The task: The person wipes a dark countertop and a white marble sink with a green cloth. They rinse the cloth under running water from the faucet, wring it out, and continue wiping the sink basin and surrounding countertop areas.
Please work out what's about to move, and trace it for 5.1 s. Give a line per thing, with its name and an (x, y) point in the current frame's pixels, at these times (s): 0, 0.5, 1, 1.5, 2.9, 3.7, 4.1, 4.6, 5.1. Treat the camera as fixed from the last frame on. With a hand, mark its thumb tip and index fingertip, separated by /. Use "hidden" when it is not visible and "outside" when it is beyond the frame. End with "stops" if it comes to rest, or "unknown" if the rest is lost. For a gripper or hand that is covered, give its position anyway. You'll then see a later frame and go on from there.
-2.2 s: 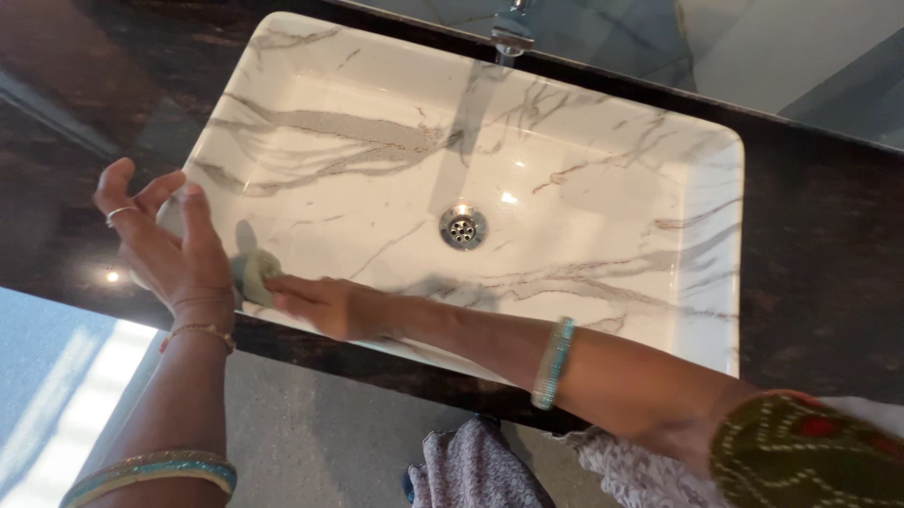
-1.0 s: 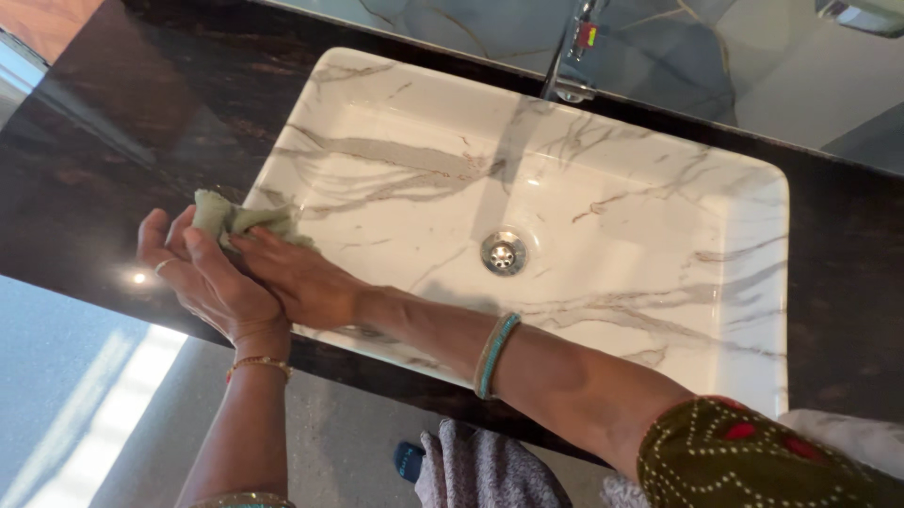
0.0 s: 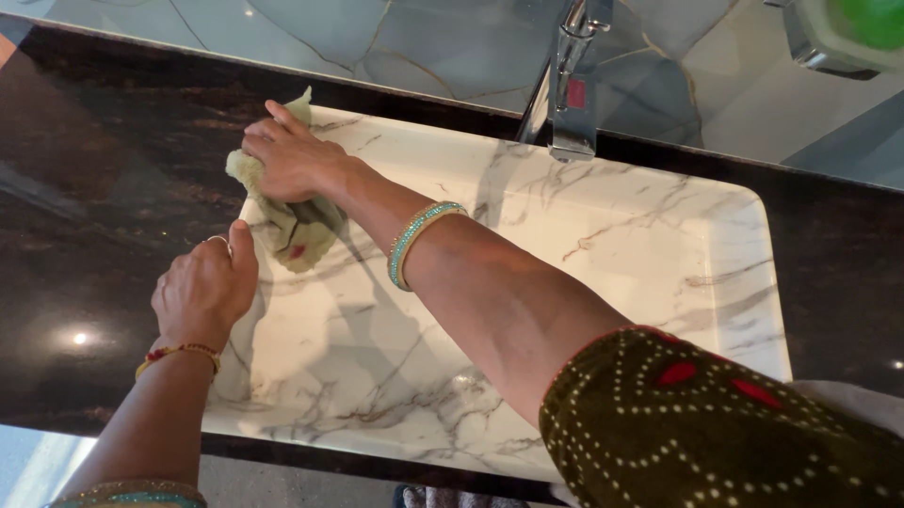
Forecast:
green cloth: (285, 198) (293, 203) (274, 218) (300, 124) (356, 217) (353, 307) (365, 194) (337, 319) (351, 240)
left hand: (241, 223)/(234, 258) (213, 192)/(199, 191) (209, 189)/(190, 187) (229, 195)/(191, 190) (237, 195)/(215, 191) (240, 197)/(248, 231) (247, 194)/(256, 230) (256, 199)/(258, 230) (276, 228)/(252, 222)
right hand: (266, 175)/(244, 148) (270, 258)/(243, 216) (292, 274)/(245, 212) (315, 161)/(277, 109) (308, 230)/(325, 174) (325, 347)/(298, 301) (320, 201)/(331, 151) (312, 370)/(280, 318) (307, 260)/(312, 205)

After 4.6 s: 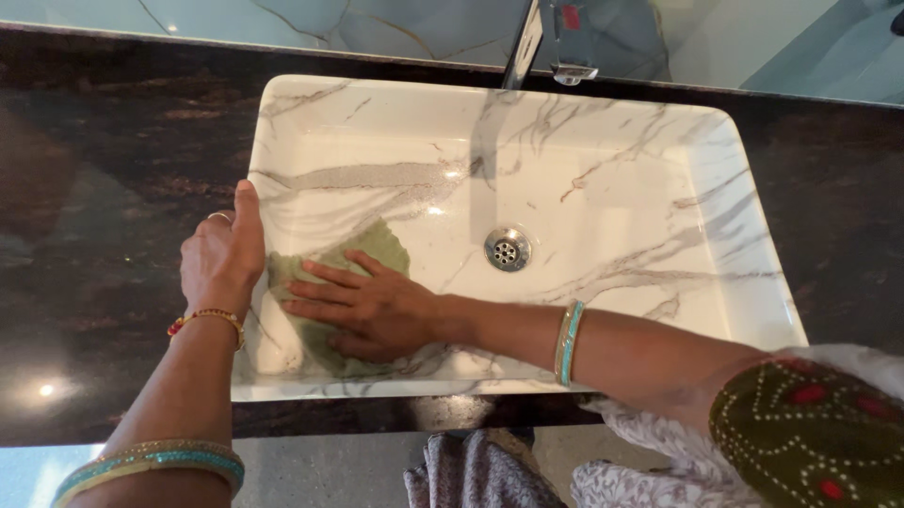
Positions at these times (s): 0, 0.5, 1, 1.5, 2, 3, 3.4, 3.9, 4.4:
green cloth: (343, 294) (340, 218) (355, 298) (316, 341) (443, 348) (307, 371) (390, 356) (411, 374) (281, 453)
left hand: (244, 182)/(243, 218) (267, 211)/(237, 210) (249, 264)/(194, 239) (210, 311)/(178, 298) (206, 313)/(141, 314) (206, 322)/(139, 328) (205, 312)/(134, 317) (229, 369)/(226, 365) (229, 487)/(243, 421)
right hand: (327, 346)/(286, 300) (300, 243)/(296, 187) (351, 318)/(321, 333) (335, 356)/(307, 313) (459, 370)/(439, 334) (304, 350)/(295, 336) (408, 363)/(404, 340) (423, 386)/(398, 358) (295, 430)/(285, 360)

